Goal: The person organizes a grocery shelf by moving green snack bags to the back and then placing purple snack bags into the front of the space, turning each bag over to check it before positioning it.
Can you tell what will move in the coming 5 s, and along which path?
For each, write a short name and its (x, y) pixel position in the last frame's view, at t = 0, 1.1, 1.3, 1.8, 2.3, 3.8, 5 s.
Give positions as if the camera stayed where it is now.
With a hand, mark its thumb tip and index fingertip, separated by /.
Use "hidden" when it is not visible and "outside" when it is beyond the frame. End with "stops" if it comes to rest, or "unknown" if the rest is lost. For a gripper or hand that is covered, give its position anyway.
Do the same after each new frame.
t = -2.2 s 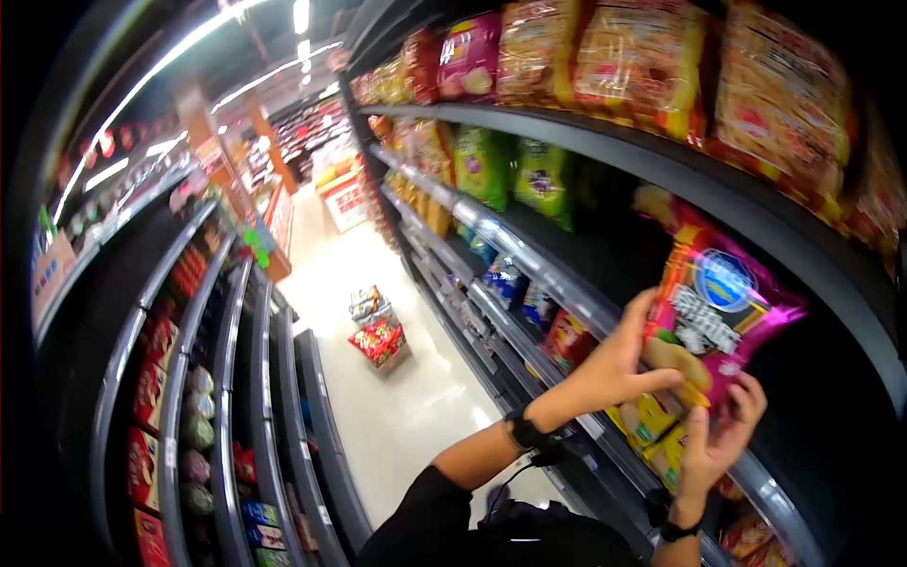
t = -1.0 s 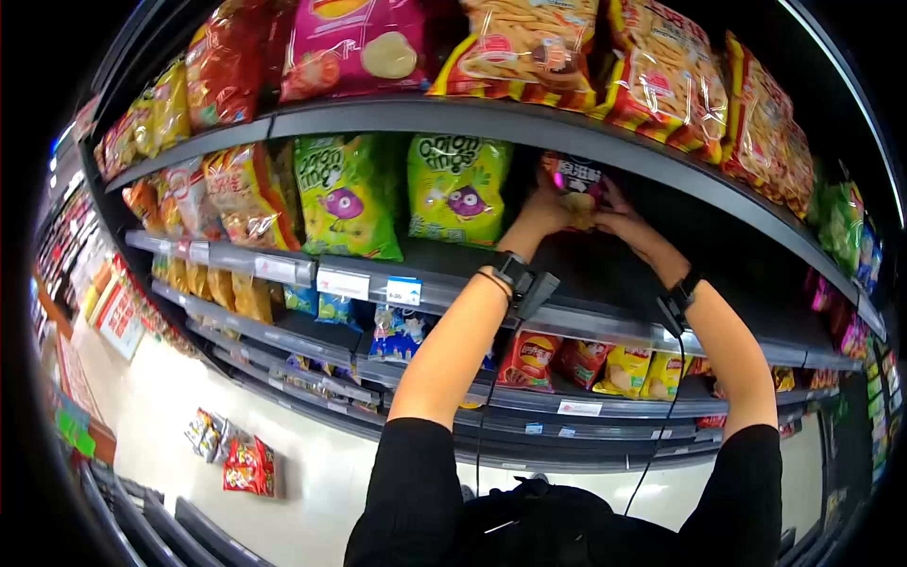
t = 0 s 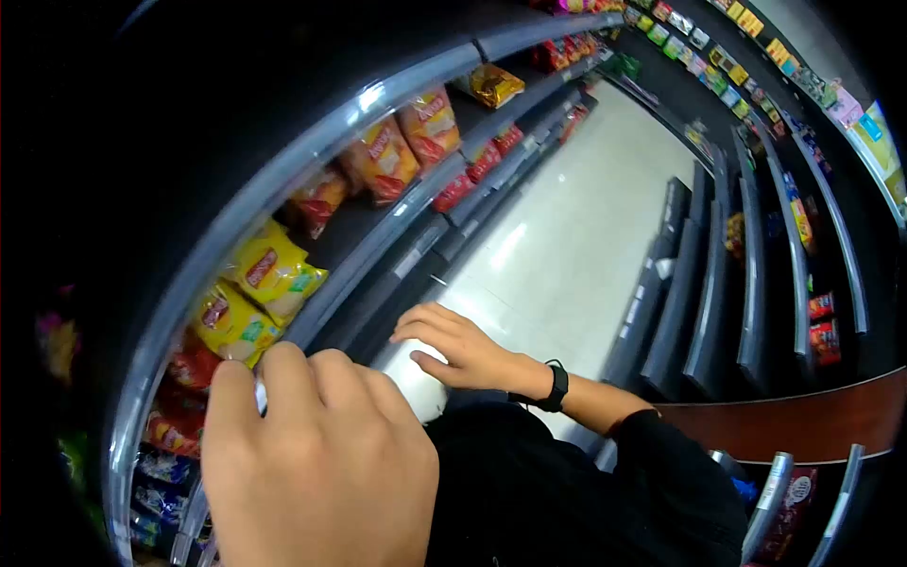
purple Copico chip bag: hidden outside outside outside outside (534, 46) (476, 311)
left hand: (350, 434)/(325, 392) (600, 74)/(594, 68) (568, 6)/outside outside outside (567, 62)/(533, 58) (535, 297)/(497, 344)
right hand: (417, 357)/(399, 342) (603, 81)/(596, 76) outside outside outside (495, 6)/(492, 8) (502, 198)/(496, 202)

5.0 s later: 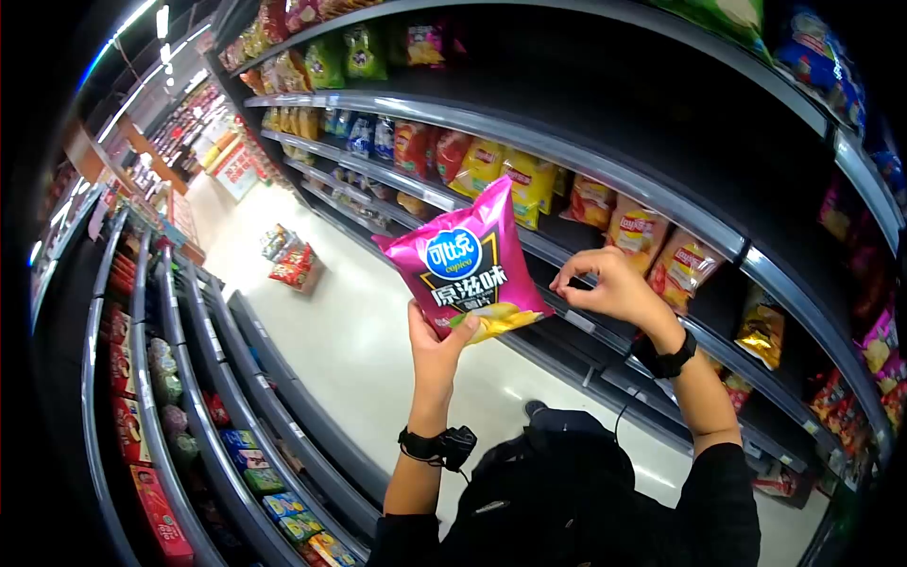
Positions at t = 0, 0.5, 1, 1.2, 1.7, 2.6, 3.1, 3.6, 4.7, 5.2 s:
purple Copico chip bag: (462, 269) (422, 130) (438, 63) (428, 56) (398, 48) stops
purple Copico chip bag: (874, 262) (874, 262) (874, 262) (874, 262) (874, 262) (874, 262) (874, 262) (874, 262) (832, 231) (807, 196)
left hand: (475, 315)/(441, 289) (413, 160)/(400, 148) (426, 78)/(423, 71) (415, 67)/(414, 58) (394, 56)/(388, 36) (355, 72)/(357, 75) (466, 198)/(468, 192) (653, 329)/(670, 338) (842, 217)/(834, 204) (830, 196)/(819, 170)
right hand: (567, 291)/(563, 287) (473, 191)/(478, 140) (455, 116)/(464, 78) (434, 97)/(449, 63) (394, 70)/(414, 53) (388, 85)/(390, 78) (493, 253)/(499, 239) (640, 402)/(653, 386) (846, 217)/(848, 212) (828, 196)/(832, 186)

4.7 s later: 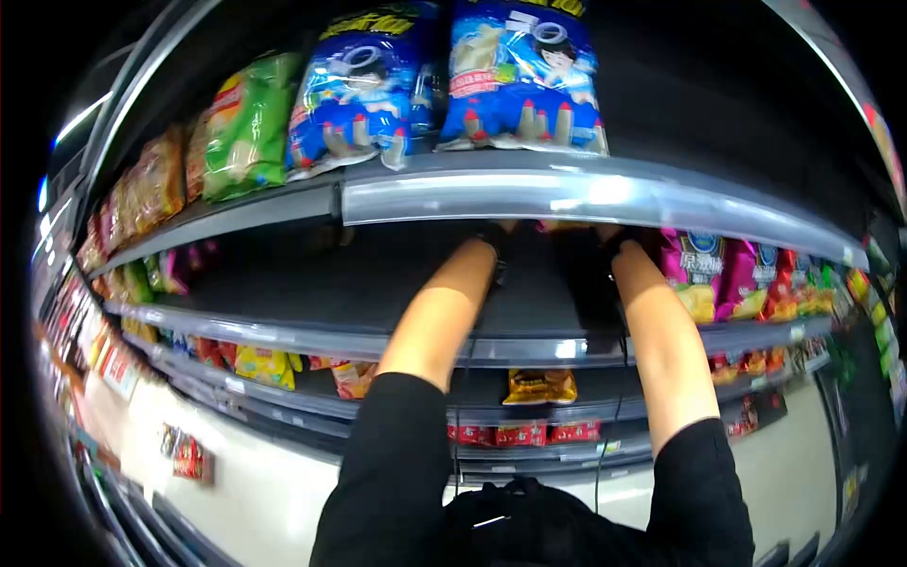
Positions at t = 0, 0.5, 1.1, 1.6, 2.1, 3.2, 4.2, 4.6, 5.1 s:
purple Copico chip bag: (564, 225) (510, 217) (270, 275) (164, 305) (159, 278) stops
left hand: (557, 205)/(549, 198) (516, 203)/(504, 184) (267, 288)/(244, 274) (175, 329)/(155, 310) (164, 299)/(148, 279) (150, 297)/(153, 274) (158, 300)/(158, 275) (151, 295)/(147, 282) (189, 391)/(186, 386)
right hand: (575, 197)/(581, 190) (540, 197)/(547, 181) (271, 270)/(275, 231) (169, 329)/(161, 296) (161, 297)/(171, 268) (151, 295)/(161, 269) (159, 297)/(174, 271) (160, 314)/(165, 297) (230, 423)/(231, 409)

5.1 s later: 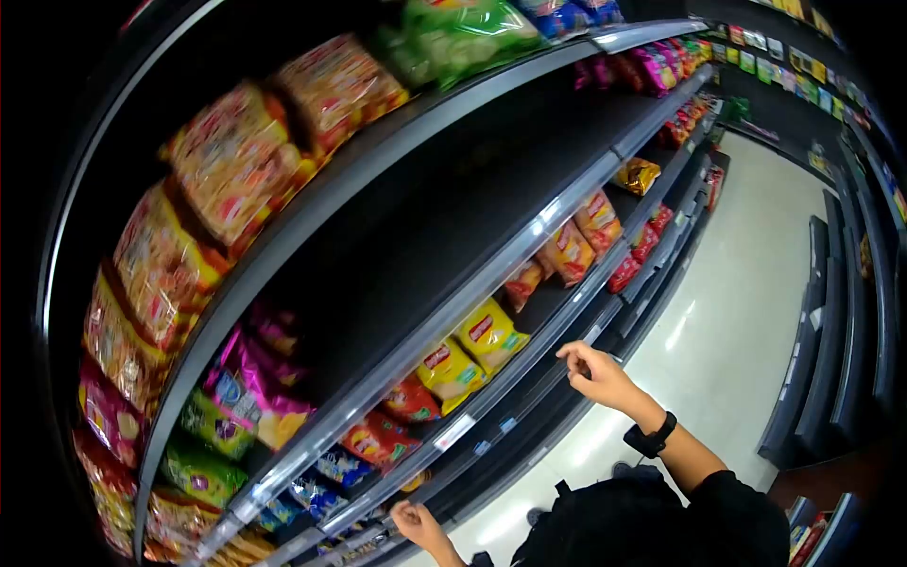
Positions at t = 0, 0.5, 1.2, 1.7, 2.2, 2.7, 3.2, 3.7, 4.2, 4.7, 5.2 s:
purple Copico chip bag: (655, 68) (655, 68) (655, 68) (655, 68) (654, 69) (656, 65) (653, 109) (568, 214) (385, 259) (327, 266) (311, 275)
left hand: (418, 505)/(409, 502) (587, 340)/(584, 333) (685, 150)/(687, 142) (664, 83)/(663, 78) (654, 86)/(637, 80) (666, 88)/(642, 82) (674, 140)/(638, 137) (606, 236)/(558, 250) (416, 288)/(360, 285) (328, 268)/(310, 254) (321, 273)/(295, 268)
right hand: (572, 376)/(561, 356) (704, 331)/(697, 314) (714, 175)/(710, 171) (681, 81)/(681, 76) (669, 74)/(662, 66) (671, 83)/(662, 74) (676, 134)/(648, 116) (607, 211)/(576, 181) (458, 270)/(425, 237) (338, 272)/(321, 257) (311, 289)/(307, 265)

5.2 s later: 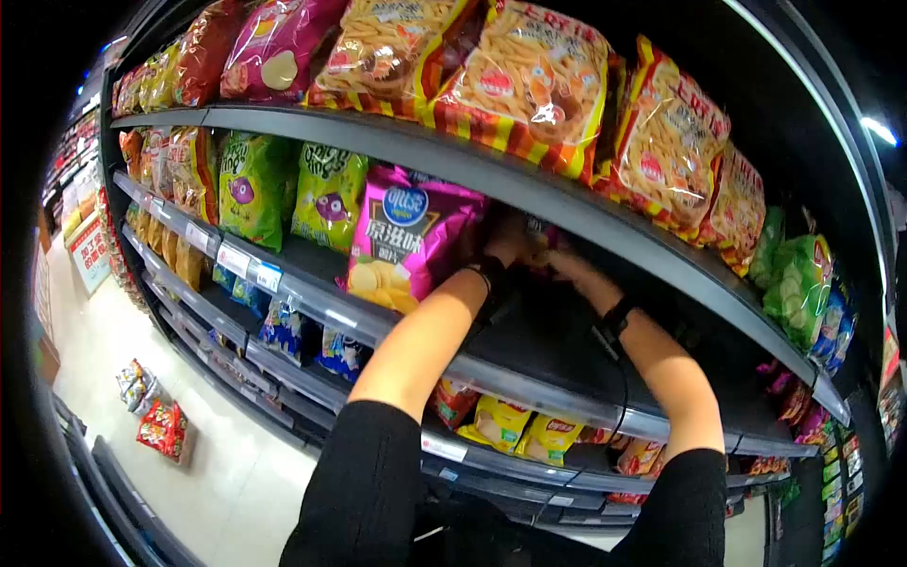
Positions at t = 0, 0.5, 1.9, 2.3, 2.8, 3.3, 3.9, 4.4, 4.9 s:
purple chip bag with red stripe: (795, 405) (795, 405) (795, 405) (795, 405) (800, 406) (804, 409) (771, 464) (688, 504) (649, 396)
left hand: (537, 247)/(525, 215) (563, 271)/(567, 251) outside (762, 503)/(765, 499) (790, 428)/(793, 404) (795, 421)/(797, 409) (752, 503)/(748, 490) (678, 549)/(670, 545) (624, 458)/(617, 410)
right hand: (532, 252)/(541, 230) (588, 320)/(585, 285) outside (754, 539)/(755, 533) (800, 421)/(808, 410) (801, 423)/(810, 410) (769, 493)/(773, 477) (695, 523)/(709, 504) (655, 450)/(678, 421)

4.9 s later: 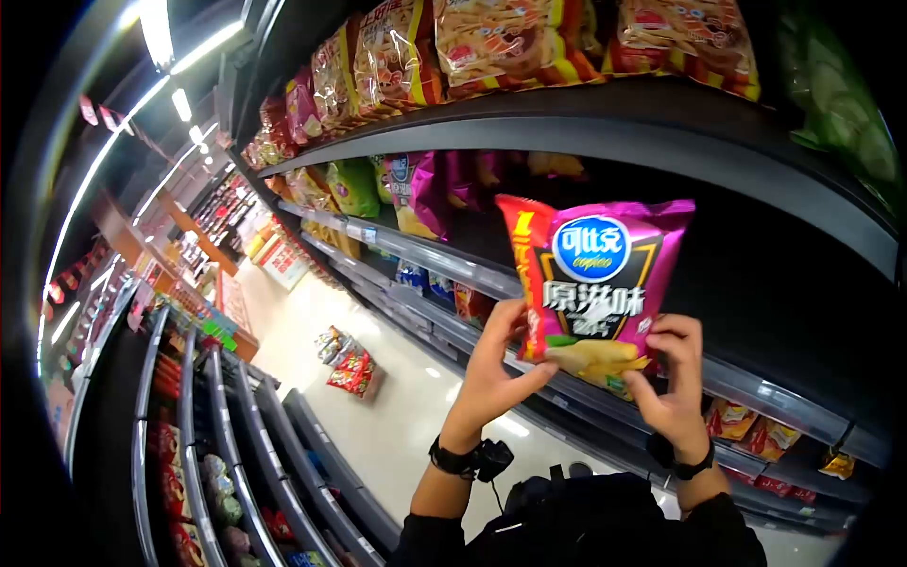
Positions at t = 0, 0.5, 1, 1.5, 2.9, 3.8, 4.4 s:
purple chip bag with red stripe: (592, 291) (535, 188) (528, 155) (504, 171) hidden hidden hidden
left hand: (553, 366)/(536, 301) (518, 223)/(509, 177) (528, 185)/(505, 145) (484, 240)/(490, 206) unknown
right hand: (626, 377)/(646, 338) (568, 229)/(606, 174) (556, 177)/(585, 139) (535, 204)/(547, 180) unknown

